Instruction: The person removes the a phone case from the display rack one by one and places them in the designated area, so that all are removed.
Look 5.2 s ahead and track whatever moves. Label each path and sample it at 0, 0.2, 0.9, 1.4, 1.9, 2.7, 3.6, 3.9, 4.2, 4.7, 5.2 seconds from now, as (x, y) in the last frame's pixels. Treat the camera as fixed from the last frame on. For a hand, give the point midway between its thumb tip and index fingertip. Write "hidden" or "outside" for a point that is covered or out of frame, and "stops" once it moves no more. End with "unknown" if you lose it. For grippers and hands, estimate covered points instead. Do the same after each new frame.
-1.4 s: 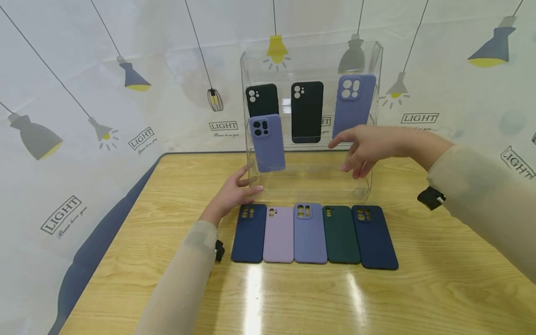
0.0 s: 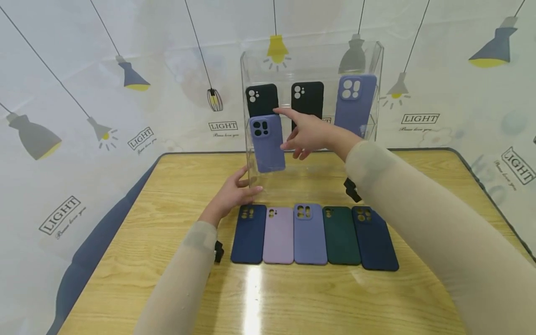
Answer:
purple phone case: (267, 143) (267, 143) (267, 146) (268, 145) (287, 133) (359, 181) (418, 237) (415, 239) stops
right hand: (277, 130) (277, 132) (276, 134) (279, 134) (303, 128) (376, 170) (426, 218) (421, 221) stops

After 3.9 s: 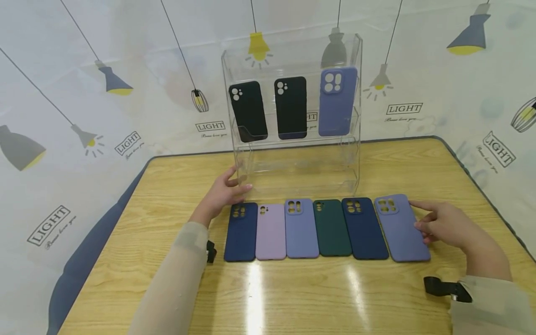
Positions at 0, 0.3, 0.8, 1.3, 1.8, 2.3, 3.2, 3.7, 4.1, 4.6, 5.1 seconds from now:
purple phone case: (338, 101) (338, 101) (338, 101) (338, 101) (338, 101) (338, 101) (338, 101) (338, 101) (337, 102) (339, 105) (352, 82)
right hand: (408, 210) (407, 211) (407, 212) (406, 212) (408, 207) (396, 176) (363, 98) (348, 76) (343, 84) (347, 89) (364, 68)

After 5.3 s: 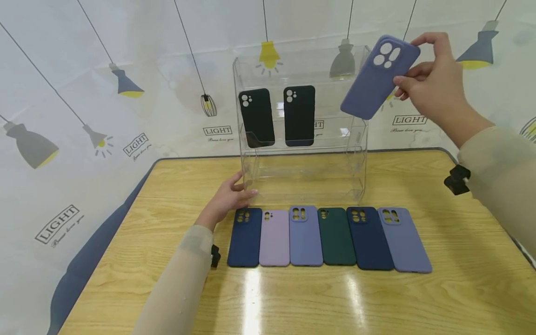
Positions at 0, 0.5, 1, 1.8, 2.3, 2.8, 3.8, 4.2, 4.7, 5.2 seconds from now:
purple phone case: (379, 78) (428, 104) (449, 184) (445, 239) (443, 241) (444, 246) (442, 260) stops
right hand: (395, 68) (444, 85) (447, 160) (434, 211) (430, 215) (433, 216) (401, 180) (372, 174) (356, 175) (350, 174)

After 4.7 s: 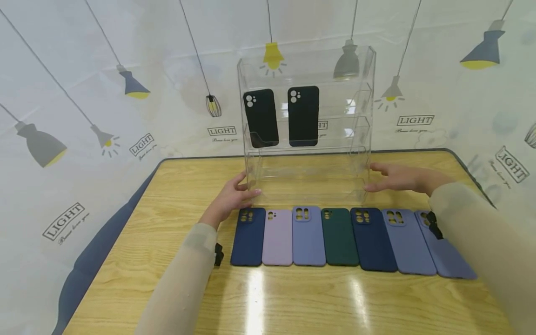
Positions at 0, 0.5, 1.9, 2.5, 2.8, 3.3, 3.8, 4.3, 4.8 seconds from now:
black phone case: (261, 118) (261, 118) (261, 118) (261, 119) (261, 119) (261, 120) (255, 108) (228, 114) (213, 170)

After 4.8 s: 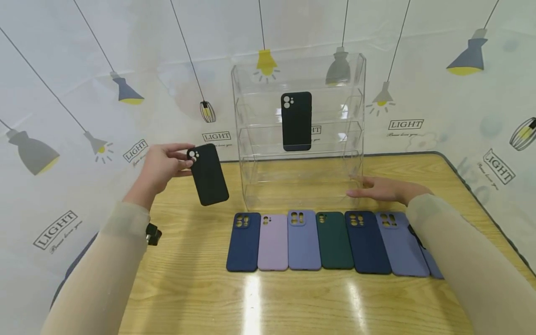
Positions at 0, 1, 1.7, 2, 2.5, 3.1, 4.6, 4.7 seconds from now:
black phone case: (208, 174) (212, 238) (214, 244) (215, 244) (216, 244) (216, 244) (229, 250) (229, 250)
left hand: (198, 154) (210, 213) (213, 219) (215, 219) (215, 218) (216, 219) (276, 114) (281, 111)

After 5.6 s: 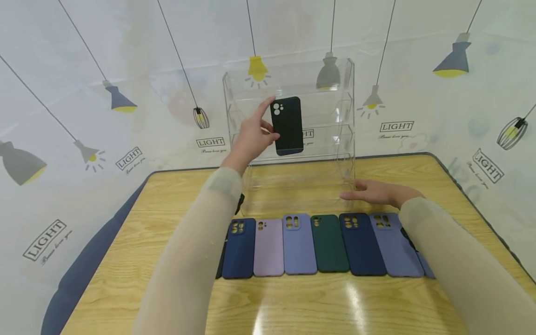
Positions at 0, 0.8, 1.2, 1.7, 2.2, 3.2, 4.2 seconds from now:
black phone case: (287, 126) (268, 103) (258, 126) (231, 164) (198, 206) (180, 248) (182, 250)
left hand: (278, 118) (257, 102) (244, 120) (218, 154) (191, 190) (179, 228) (180, 232)

